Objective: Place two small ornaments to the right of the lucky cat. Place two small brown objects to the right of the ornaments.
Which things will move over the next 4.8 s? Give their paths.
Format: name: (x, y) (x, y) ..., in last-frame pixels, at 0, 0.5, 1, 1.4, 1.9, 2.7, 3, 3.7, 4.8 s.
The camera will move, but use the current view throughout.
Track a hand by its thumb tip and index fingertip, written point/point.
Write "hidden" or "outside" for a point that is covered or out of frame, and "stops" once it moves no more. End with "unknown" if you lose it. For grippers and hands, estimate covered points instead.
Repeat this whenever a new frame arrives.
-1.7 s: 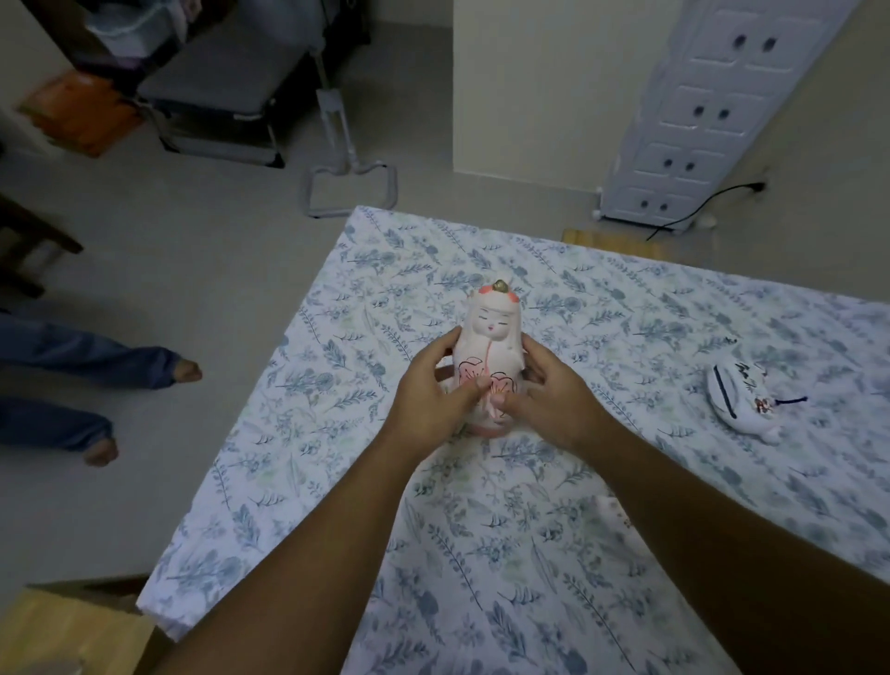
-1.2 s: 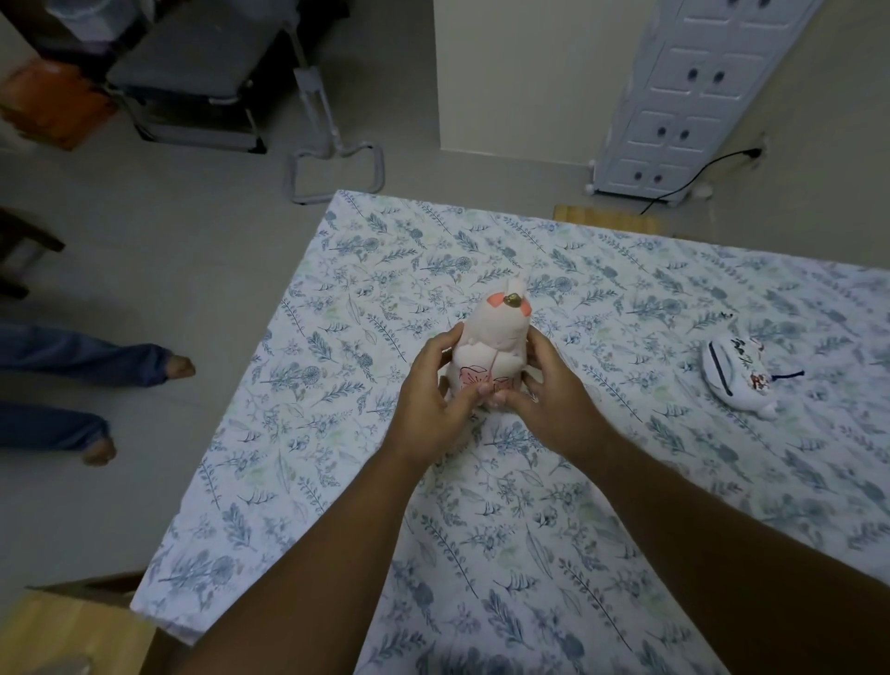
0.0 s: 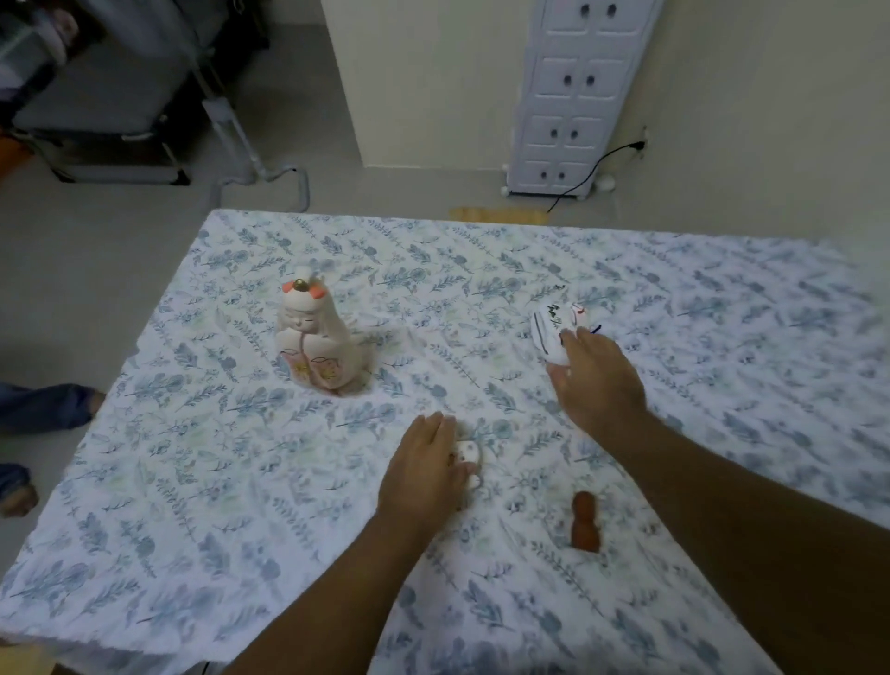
tiny white ceramic ornament: (469, 462) (474, 462) (430, 377) (435, 366) (432, 371) stops
white ornament with blue cord: (559, 331) (559, 319) (503, 350) (501, 364) stops
small brown wooden figure: (585, 522) (585, 522) (585, 522) (585, 522) (585, 522) (585, 522) (583, 506) (588, 481) (567, 392)
small brown wooden figure: hidden hidden hidden (728, 522) (728, 522) (728, 522) (728, 522) (718, 495) (624, 397)
left hand: (468, 454)/(453, 412) (487, 462)/(475, 431) (431, 392)/(424, 371) (440, 372)/(427, 369) (429, 385)/(428, 378) (493, 456)/(477, 408) (601, 532)/(588, 515) (605, 490)/(596, 458) (569, 407)/(579, 393)
right hand: (553, 363)/(572, 329) (539, 349)/(555, 315) (501, 382)/(525, 321) (491, 400)/(518, 342) (477, 399)/(516, 351) (561, 447)/(584, 414) (702, 510)/(713, 484) (670, 495)/(685, 472) (608, 420)/(613, 399)

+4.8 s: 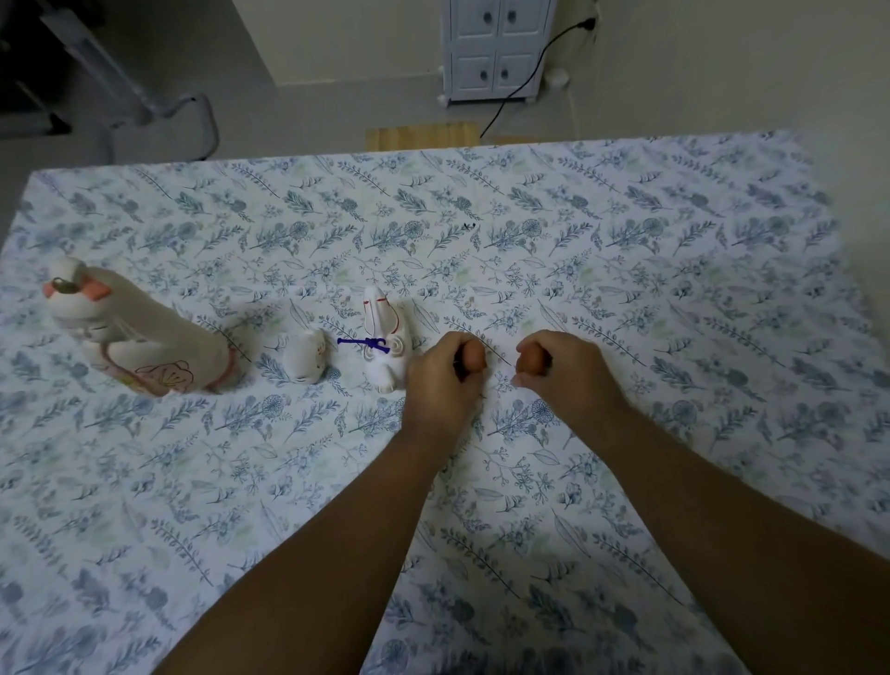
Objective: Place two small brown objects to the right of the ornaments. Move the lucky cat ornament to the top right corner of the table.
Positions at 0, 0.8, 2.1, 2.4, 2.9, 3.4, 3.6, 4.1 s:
large white lucky cat figurine: (136, 338) (136, 338) (136, 338) (136, 338) (136, 338) (136, 338) (136, 338) (142, 312)
small brown wooden figure: (471, 358) (474, 367) (478, 361) (479, 360) (492, 360) stops
left hand: (474, 376)/(480, 361) (496, 387)/(472, 340) (472, 385)/(486, 371) (477, 390)/(486, 373) (460, 432)/(436, 385) (107, 437)/(37, 394) (83, 376)/(31, 325) (55, 343)/(27, 279)
right hand: (521, 383)/(523, 360) (517, 387)/(524, 363) (516, 386)/(525, 364) (515, 388)/(525, 361) (500, 413)/(516, 365) (206, 423)/(228, 339) (141, 398)/(164, 299) (98, 376)/(73, 295)

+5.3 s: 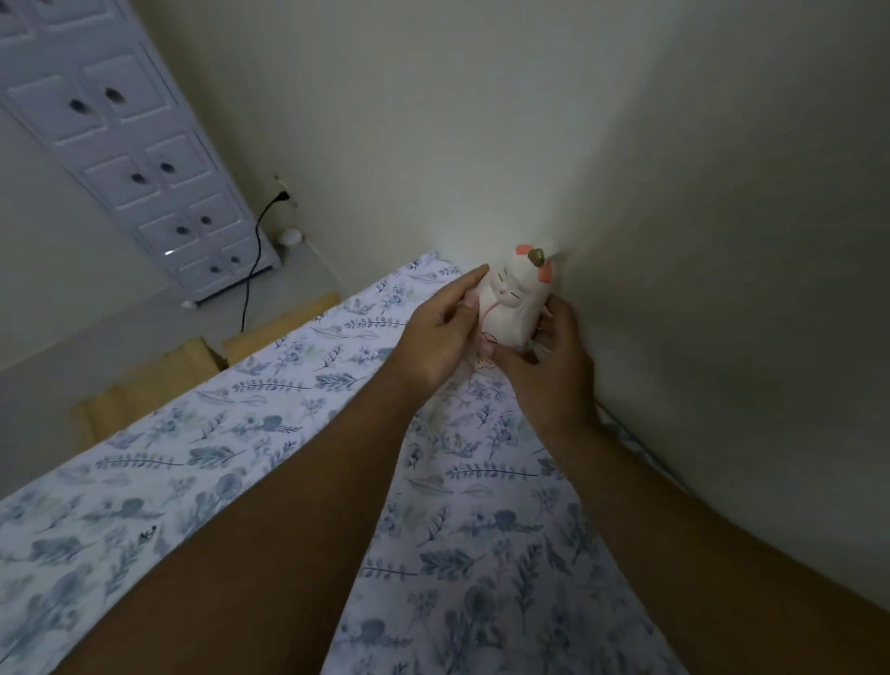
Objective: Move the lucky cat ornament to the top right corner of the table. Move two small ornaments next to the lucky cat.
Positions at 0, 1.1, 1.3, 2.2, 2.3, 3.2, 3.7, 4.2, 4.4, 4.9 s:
tiny white ceramic ornament: outside outside outside outside outside (499, 428) (534, 411) stops
white ornament with blue cord: outside outside outside outside outside (570, 456) (568, 458) (576, 461) (579, 463) (588, 457)
left hand: (471, 294)/(482, 271) (239, 504)/(243, 455) outside outside outside (491, 448)/(492, 424) (537, 431)/(531, 406) (546, 423)/(537, 404) (545, 423)/(535, 403) (517, 455)/(485, 413)
right hand: (481, 345)/(525, 293) (351, 494)/(378, 434) outside/(172, 613) outside outside (586, 486)/(563, 445) (538, 498)/(576, 434) (557, 489)/(575, 435) (557, 487)/(579, 436) (548, 514)/(581, 430)

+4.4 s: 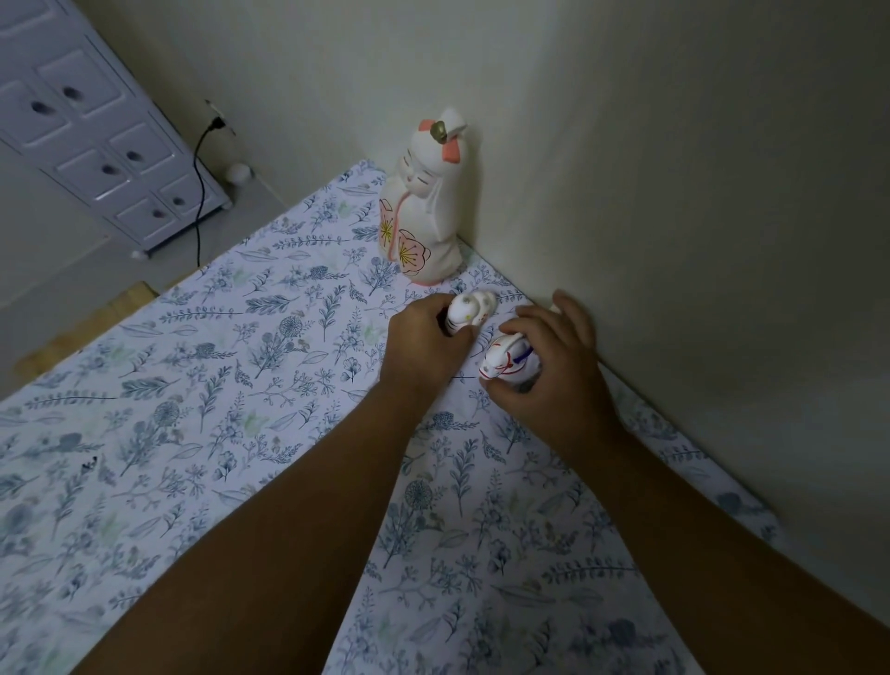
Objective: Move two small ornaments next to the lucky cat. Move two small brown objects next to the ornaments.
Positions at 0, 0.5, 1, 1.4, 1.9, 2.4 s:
small brown wooden figure: (168, 631) (168, 631) (168, 631) (162, 627) (472, 494) (592, 401)
small brown wooden figure: (226, 582) (226, 582) (226, 582) (223, 587) (557, 481) (638, 435)
left hand: (478, 325)/(469, 306) (446, 356)/(415, 319) (155, 667)/(131, 604) (179, 648)/(163, 605) (480, 522)/(481, 471) (596, 418)/(608, 382)
right hand: (489, 383)/(509, 333) (472, 406)/(504, 323) (238, 641)/(224, 555) (218, 624)/(197, 584) (542, 492)/(549, 467) (629, 442)/(633, 432)

